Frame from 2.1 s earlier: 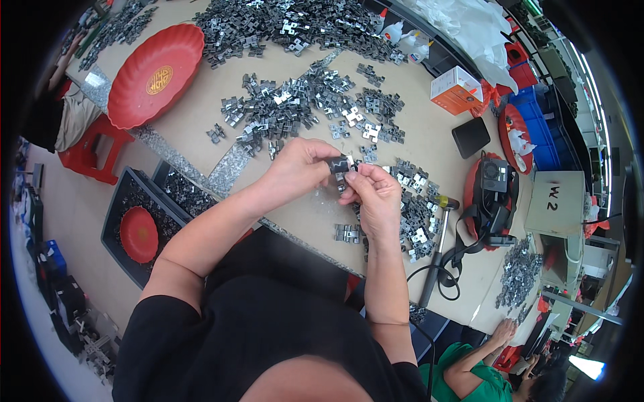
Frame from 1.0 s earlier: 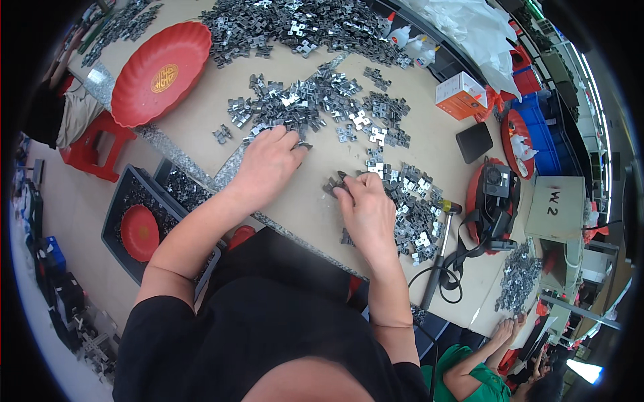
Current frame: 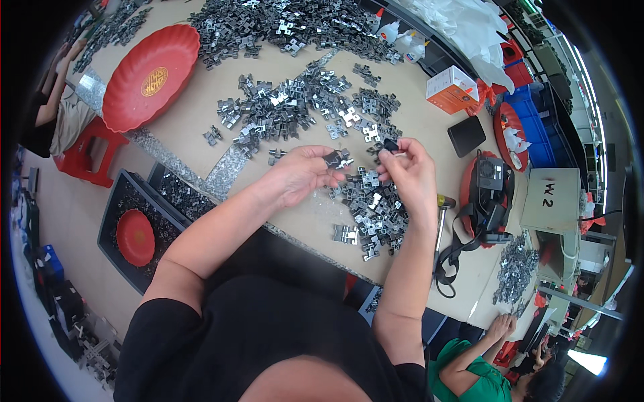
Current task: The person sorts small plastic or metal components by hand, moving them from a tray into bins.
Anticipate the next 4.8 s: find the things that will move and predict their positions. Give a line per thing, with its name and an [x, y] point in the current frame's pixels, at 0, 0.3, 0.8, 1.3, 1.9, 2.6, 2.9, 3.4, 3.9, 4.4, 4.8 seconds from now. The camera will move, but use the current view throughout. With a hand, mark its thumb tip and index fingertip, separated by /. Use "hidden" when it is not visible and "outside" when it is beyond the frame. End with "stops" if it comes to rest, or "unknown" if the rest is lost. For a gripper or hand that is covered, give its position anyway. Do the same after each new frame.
metal hinge leaf: [339, 159] [339, 157] [333, 162] [331, 174] [326, 185] hidden hidden hidden hidden hidden hidden
metal hinge leaf: [379, 151] [351, 167] [344, 168] [339, 164] [335, 174] hidden hidden hidden hidden hidden hidden
metal hinge leaf: [277, 157] [277, 157] [277, 157] [277, 157] [277, 157] [294, 155] [318, 143] [327, 153] [329, 154] [334, 173] [337, 178]
metal hinge leaf: hidden hidden hidden hidden hidden [340, 128] [349, 142] [335, 164] [341, 160] [345, 161] [343, 167]
left hand: [337, 162]/[345, 160] [337, 158]/[346, 162] [333, 162]/[341, 169] [320, 178]/[337, 169] [313, 190]/[325, 179] [280, 163]/[293, 152] [309, 146]/[322, 140] [330, 152]/[338, 152] [330, 153]/[334, 159] [330, 169]/[339, 168] [328, 185]/[336, 179]
right hand: [383, 156]/[387, 149] [361, 171]/[365, 162] [351, 175]/[351, 167] [349, 176]/[347, 171] [342, 180]/[343, 181] [342, 141]/[344, 127] [357, 146]/[362, 138] [342, 165]/[348, 154] [346, 166]/[353, 155] [352, 170]/[350, 164] [348, 174]/[351, 166]

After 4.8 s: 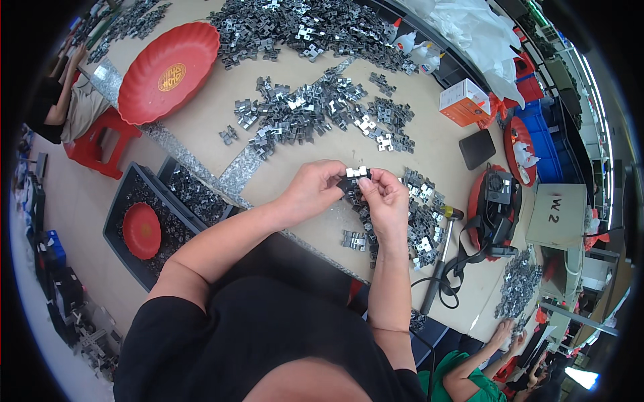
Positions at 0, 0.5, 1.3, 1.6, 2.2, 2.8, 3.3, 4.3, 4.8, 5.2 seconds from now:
metal hinge leaf: hidden hidden [331, 150] [333, 159] [344, 149] [345, 153] [345, 157] [347, 165] [350, 170] [343, 164]
metal hinge leaf: hidden hidden hidden [370, 127] [356, 166] [354, 162] [355, 161] [358, 163] stops
left hand: [340, 190]/[349, 185] [318, 140]/[320, 135] [321, 157]/[341, 145] [325, 165]/[346, 154] [345, 151]/[350, 145] [342, 157]/[349, 150] [343, 159]/[347, 154] [344, 170]/[356, 159] [346, 180]/[357, 158] [342, 168]/[352, 158]
right hand: [361, 181]/[364, 173] [381, 178]/[387, 177] [350, 128]/[378, 125] [360, 139]/[380, 128] [369, 169]/[371, 157] [367, 165]/[368, 155] [362, 166]/[360, 161] [366, 169]/[361, 170] stops

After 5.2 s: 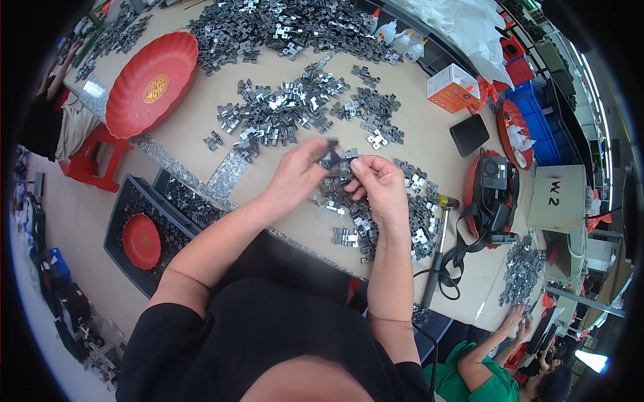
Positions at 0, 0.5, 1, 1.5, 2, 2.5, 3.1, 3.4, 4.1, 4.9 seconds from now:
metal hinge leaf: [329, 160] [333, 172] [337, 166] [341, 172] hidden hidden hidden hidden hidden hidden
metal hinge leaf: hidden hidden hidden hidden [337, 136] [344, 144] [344, 146] [344, 153] [348, 169] hidden
metal hinge leaf: hidden hidden hidden [378, 140] [377, 140] [357, 150] [354, 154] [356, 156] [357, 158] hidden
left hand: [328, 165]/[337, 153] [322, 177]/[337, 171] [322, 170]/[333, 167] [324, 135]/[324, 126] [329, 139]/[334, 133] [341, 145]/[350, 142] [342, 145]/[346, 149] [347, 153]/[350, 156] [343, 177]/[353, 172] [326, 118]/[332, 106]
right hand: [355, 163]/[350, 164] [348, 165]/[350, 166] [351, 166]/[349, 162] [357, 169]/[357, 166] [387, 149]/[381, 135] [367, 155]/[368, 145] [359, 164]/[357, 156] [362, 163]/[358, 159] [362, 168]/[361, 166] [401, 141]/[408, 133]

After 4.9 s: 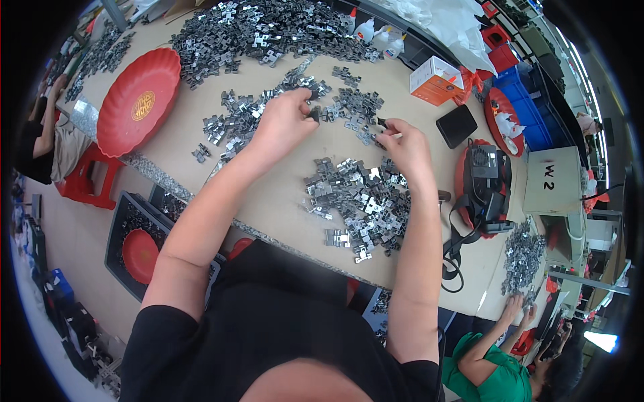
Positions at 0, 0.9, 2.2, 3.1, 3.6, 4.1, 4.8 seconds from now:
metal hinge leaf: [315, 113] [332, 141] [331, 146] [343, 164] [325, 168] hidden hidden
metal hinge leaf: [379, 136] [346, 147] [344, 145] [350, 151] [331, 158] hidden hidden
metal hinge leaf: hidden hidden hidden hidden hidden [312, 145] [337, 135]
left hand: [307, 122]/[312, 110] [332, 138]/[339, 139] [328, 146]/[340, 145] [331, 170]/[344, 159] [275, 156]/[273, 152] [303, 155]/[309, 148] [326, 135]/[336, 137]
right hand: [384, 138]/[391, 129] [352, 153]/[358, 145] [352, 155]/[349, 151] [356, 159]/[356, 160] [350, 162]/[353, 169] [392, 142]/[397, 135] [377, 149]/[379, 133]

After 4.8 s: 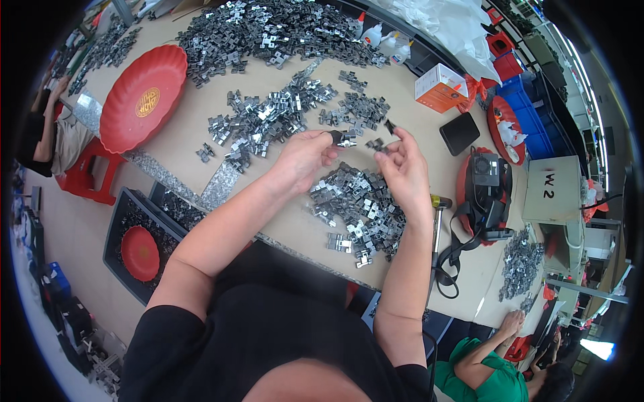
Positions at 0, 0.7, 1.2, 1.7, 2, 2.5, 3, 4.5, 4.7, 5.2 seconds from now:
metal hinge leaf: [344, 139] [345, 148] [344, 153] [345, 164] [347, 167] [348, 173] hidden hidden hidden hidden
metal hinge leaf: [377, 146] [356, 158] [355, 155] [353, 155] [355, 155] [352, 162] [355, 169] hidden hidden hidden
metal hinge leaf: hidden hidden hidden hidden hidden hidden [283, 130] [342, 136] [339, 140] [335, 148]
metal hinge leaf: hidden hidden hidden hidden hidden hidden hidden [371, 145] [351, 153] [346, 157]
left hand: [333, 139]/[343, 141] [339, 150]/[348, 154] [338, 156]/[351, 156] [345, 169]/[354, 158] [333, 173]/[345, 168] [277, 145]/[280, 127] [267, 136]/[279, 116] [336, 133]/[342, 131] [337, 140]/[344, 142] [332, 155]/[340, 156]
right hand: [384, 155]/[386, 139] [365, 165]/[373, 148] [361, 166]/[361, 160] [361, 167]/[360, 165] [361, 164]/[361, 167] [364, 169]/[363, 171] [360, 131]/[370, 117] [379, 151]/[380, 137] [364, 159]/[367, 139] [353, 165]/[353, 154]

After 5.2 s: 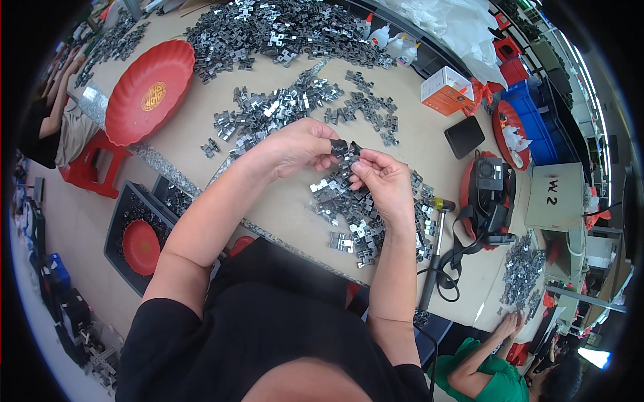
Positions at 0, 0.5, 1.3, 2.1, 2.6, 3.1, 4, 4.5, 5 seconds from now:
metal hinge leaf: [340, 148] [344, 146] [338, 155] [350, 177] [364, 180] hidden hidden hidden hidden
metal hinge leaf: [350, 157] [355, 155] [352, 156] [356, 165] [364, 171] hidden hidden hidden hidden
metal hinge leaf: hidden hidden hidden hidden hidden [315, 141] [338, 147] [338, 155] [344, 172]
metal hinge leaf: hidden hidden hidden hidden hidden [390, 138] [350, 157] stops
left hand: [337, 154]/[344, 156] [341, 154]/[350, 153] [328, 164]/[344, 159] [346, 184]/[355, 176] [278, 158]/[281, 148] [308, 143]/[323, 134] [336, 149]/[348, 147] [338, 160]/[350, 160] [342, 169]/[356, 157]
right hand: [357, 165]/[357, 154] [360, 165]/[359, 158] [362, 167]/[360, 161] [366, 170]/[368, 167] [368, 185]/[372, 174] [392, 143]/[402, 129] [358, 164]/[365, 151] [355, 169]/[358, 163] [362, 169]/[360, 163]

